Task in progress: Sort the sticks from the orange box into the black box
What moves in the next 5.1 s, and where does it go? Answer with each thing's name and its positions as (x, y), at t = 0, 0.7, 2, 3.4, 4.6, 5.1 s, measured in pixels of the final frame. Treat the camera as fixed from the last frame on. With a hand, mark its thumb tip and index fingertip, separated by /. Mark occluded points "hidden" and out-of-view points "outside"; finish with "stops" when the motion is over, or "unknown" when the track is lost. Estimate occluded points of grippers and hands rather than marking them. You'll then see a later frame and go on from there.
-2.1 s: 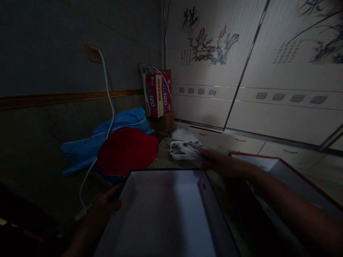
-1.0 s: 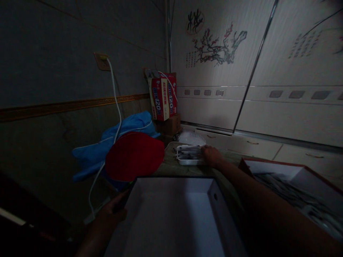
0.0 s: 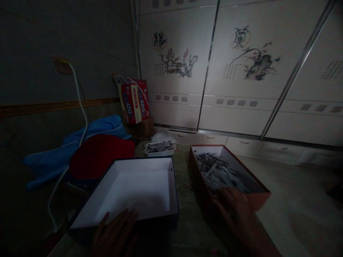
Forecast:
black box with white interior: (135, 194) (135, 188) (134, 189) (134, 189) (249, 136) (288, 167)
orange box of sticks: (225, 178) (224, 188) (226, 198) (222, 203) (234, 208) (191, 212)
left hand: (133, 234)/(137, 215) (130, 216)/(132, 205) (208, 225)/(209, 210) (150, 217)/(153, 200) (191, 188)/(178, 165) (147, 204)/(154, 189)
right hand: (215, 202)/(213, 200) (249, 226)/(243, 226) (237, 208)/(235, 210) (237, 210)/(237, 215) (291, 164)/(287, 174) (319, 192)/(322, 212)

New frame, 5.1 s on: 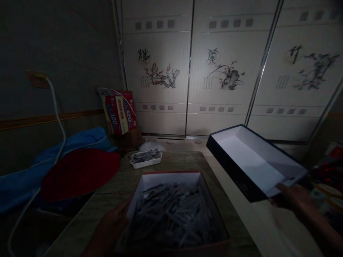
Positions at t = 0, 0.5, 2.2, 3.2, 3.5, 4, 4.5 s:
black box with white interior: (252, 163) (216, 182) (208, 186) stops
orange box of sticks: (174, 216) (138, 221) (130, 224) stops
small bunch of wrapped sticks: hidden hidden (117, 240) (91, 232) (105, 215) (119, 212) (123, 214)
left hand: (130, 215)/(139, 199) (88, 222)/(96, 208) (118, 243)/(125, 241) (83, 232)/(92, 229) (101, 212)/(107, 211) (114, 211)/(115, 209) (128, 212)/(130, 214)
right hand: (275, 181)/(278, 196) (239, 198)/(241, 201) (151, 251)/(142, 240) (152, 187)/(152, 189) (161, 183)/(161, 186) (155, 222)/(149, 219) (156, 227)/(152, 210)

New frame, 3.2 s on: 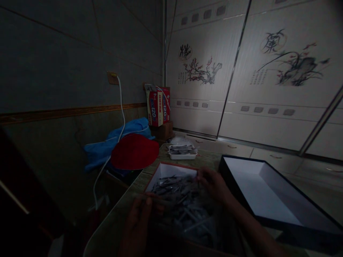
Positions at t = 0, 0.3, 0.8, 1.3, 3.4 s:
small bunch of wrapped sticks: (154, 198) (163, 190) (172, 191) (179, 194) hidden
left hand: (151, 197)/(154, 197) (161, 186)/(164, 187) (168, 188)/(169, 187) (185, 194)/(185, 196) unknown
right hand: (199, 179)/(198, 180) (212, 177)/(209, 180) (208, 213)/(199, 207) (208, 217)/(202, 200) (196, 192)/(195, 196)

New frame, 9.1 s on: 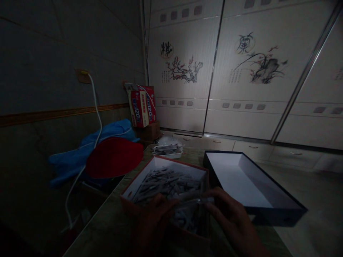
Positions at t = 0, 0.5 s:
small bunch of wrapped sticks: (192, 201) (194, 213)
left hand: (171, 209)/(179, 201) (177, 215)/(186, 210)
right hand: (207, 204)/(203, 199) (209, 220)/(204, 207)

